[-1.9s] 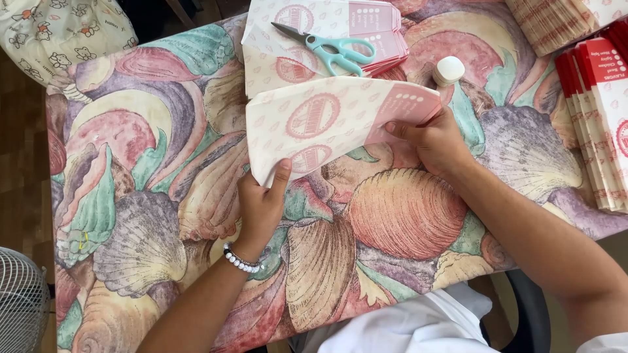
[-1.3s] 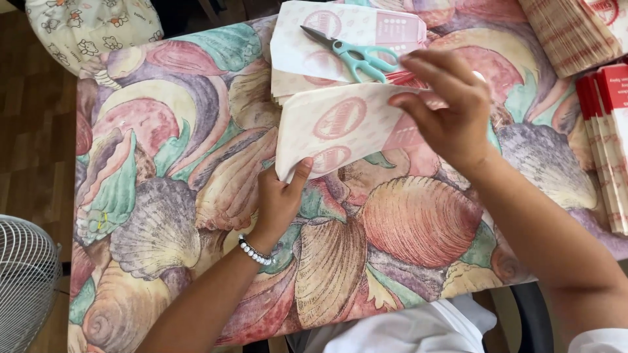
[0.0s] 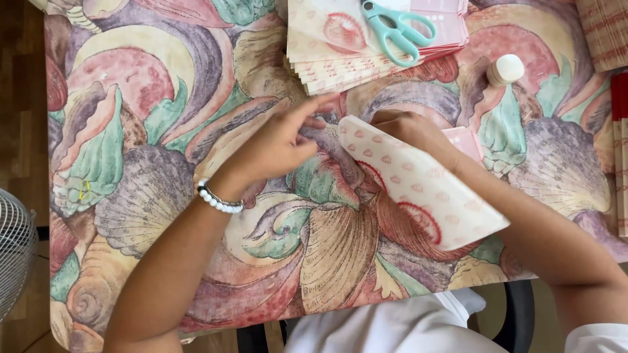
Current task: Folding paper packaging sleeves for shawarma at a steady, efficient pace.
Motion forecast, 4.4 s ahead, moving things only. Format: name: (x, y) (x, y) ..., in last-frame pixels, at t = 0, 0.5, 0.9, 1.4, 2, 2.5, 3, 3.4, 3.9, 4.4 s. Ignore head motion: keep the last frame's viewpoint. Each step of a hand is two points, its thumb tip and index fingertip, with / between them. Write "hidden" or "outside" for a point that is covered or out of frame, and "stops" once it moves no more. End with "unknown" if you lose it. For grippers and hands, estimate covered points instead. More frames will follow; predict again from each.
pink and white printed paper shawarma sleeve: (424, 186) (406, 191) (398, 205) (398, 197) (398, 194) (394, 199) stops
left hand: (305, 145)/(335, 94) (344, 146)/(331, 152) (323, 154)/(332, 143) (319, 144)/(326, 146) (319, 146)/(324, 147) (321, 147)/(320, 152) (320, 152)/(322, 152) (319, 152)/(323, 149) (317, 153)/(322, 148) (314, 155)/(323, 150)
right hand: (374, 147)/(378, 149) (367, 143)/(370, 146) (371, 141)/(372, 143) (368, 148)/(369, 146) (374, 163)/(371, 138) (381, 198)/(375, 147) (361, 211)/(364, 213) (378, 145)/(377, 141) (393, 142)/(395, 141) (407, 140)/(402, 141)

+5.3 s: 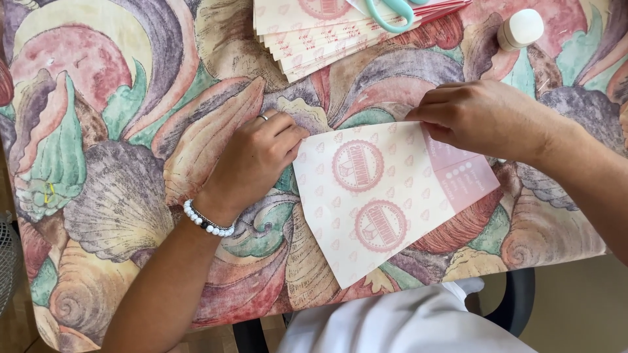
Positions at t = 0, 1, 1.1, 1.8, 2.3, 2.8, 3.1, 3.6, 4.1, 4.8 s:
left hand: (296, 143)/(306, 133) (304, 143)/(316, 142) (309, 143)/(314, 143) (289, 153)/(291, 147) (327, 170)/(348, 137) (333, 165)/(357, 133) (340, 171)/(357, 135) (339, 167)/(370, 131) (350, 164)/(381, 130) (366, 169)/(397, 131)
right hand: (425, 130)/(406, 119) (439, 127)/(386, 125) (439, 130)/(375, 127) (428, 130)/(361, 129) (431, 127)/(370, 130) (444, 128)/(389, 125) (448, 125)/(393, 127) (460, 131)/(409, 120) (466, 133)/(424, 126) (470, 131)/(420, 126)

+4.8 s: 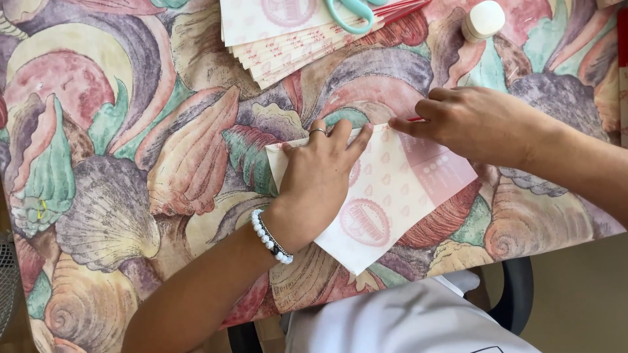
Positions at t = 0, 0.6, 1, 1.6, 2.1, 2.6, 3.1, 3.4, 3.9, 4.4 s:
pink and white printed paper shawarma sleeve: (371, 188) (370, 188) (368, 189) (368, 190) (366, 186) (367, 189) (368, 186) (367, 188) (372, 187) (373, 176)
left hand: (341, 166)/(368, 126) (341, 169)/(365, 124) (312, 170)/(336, 126) (340, 169)/(337, 129) (341, 169)/(334, 126) (338, 173)/(342, 125) (336, 176)/(344, 127) (337, 176)/(344, 127) (346, 167)/(347, 124) (339, 164)/(329, 120)
right hand: (442, 121)/(392, 120) (457, 122)/(416, 113) (453, 122)/(409, 119) (414, 132)/(412, 122) (419, 131)/(407, 116) (416, 138)/(388, 118) (424, 135)/(412, 125) (426, 138)/(404, 120) (466, 118)/(439, 88) (516, 133)/(514, 100)

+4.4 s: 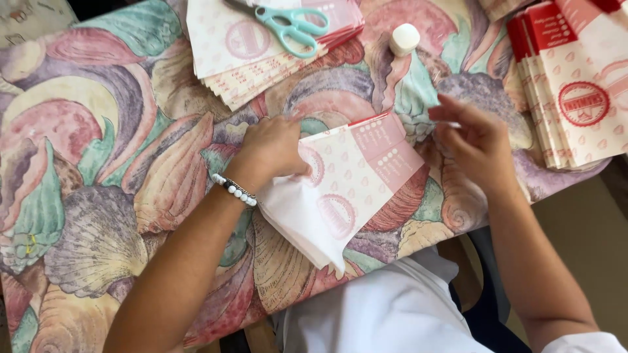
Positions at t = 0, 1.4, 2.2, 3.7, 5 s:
pink and white printed paper shawarma sleeve: (339, 181) (354, 120) (311, 200) (309, 188) (316, 191)
left hand: (307, 174)/(295, 139) (294, 171)/(303, 162) (276, 169)/(274, 156) (290, 138)/(295, 150) (311, 151)/(338, 132)
right hand: (442, 127)/(434, 102) (361, 136)/(369, 128) (368, 132)/(353, 118) (365, 119)/(354, 121) (365, 136)/(372, 134)

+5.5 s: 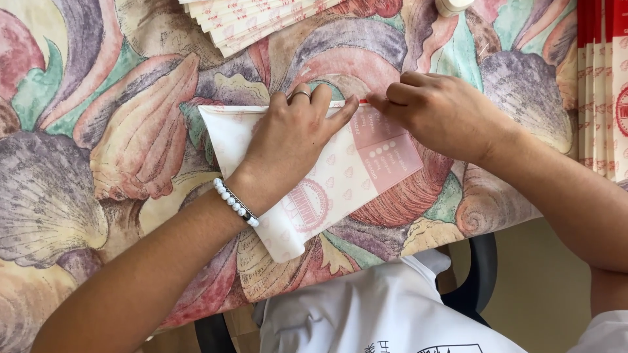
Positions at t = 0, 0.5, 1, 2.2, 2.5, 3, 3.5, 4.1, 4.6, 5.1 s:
pink and white printed paper shawarma sleeve: (316, 167) (321, 167) (312, 174) (301, 169) (301, 169) (298, 168) (297, 166) (296, 163) (294, 166) (302, 163)
left hand: (318, 120)/(357, 97) (315, 120)/(353, 96) (300, 132)/(314, 107) (253, 133)/(274, 100) (253, 133)/(270, 102) (224, 134)/(219, 108) (222, 137)/(214, 109) (224, 137)/(215, 107) (222, 135)/(232, 100) (254, 135)/(255, 92)
right hand: (399, 106)/(371, 94) (409, 112)/(406, 105) (361, 116)/(360, 111) (350, 118)/(343, 105) (350, 121)/(330, 102) (354, 126)/(333, 103) (348, 113)/(335, 96) (279, 112)/(275, 99) (275, 115)/(276, 103) (356, 111)/(349, 103)

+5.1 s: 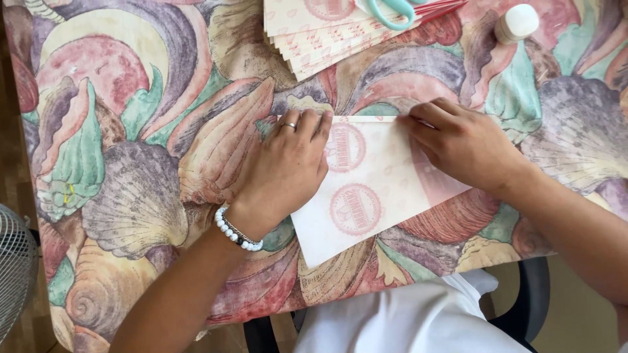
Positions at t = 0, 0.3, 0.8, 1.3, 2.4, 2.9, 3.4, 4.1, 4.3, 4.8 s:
pink and white printed paper shawarma sleeve: (365, 178) (366, 180) (368, 179) (372, 177) (466, 108) (399, 82) (402, 112) (407, 151) (410, 148) (397, 143)
left hand: (324, 151)/(327, 113) (329, 161)/(347, 113) (328, 162)/(348, 120) (343, 168)/(366, 122) (396, 119)/(399, 68) (335, 137)/(348, 107) (350, 167)/(361, 145) (319, 148)/(313, 131) (324, 144)/(313, 131) (313, 136)/(309, 133)
right hand: (417, 131)/(411, 124) (410, 145)/(404, 111) (414, 143)/(421, 129) (419, 145)/(418, 123) outside (457, 113)/(453, 96) (457, 114)/(480, 135) (374, 120)/(373, 109) (374, 117)/(362, 101) (381, 106)/(383, 42)

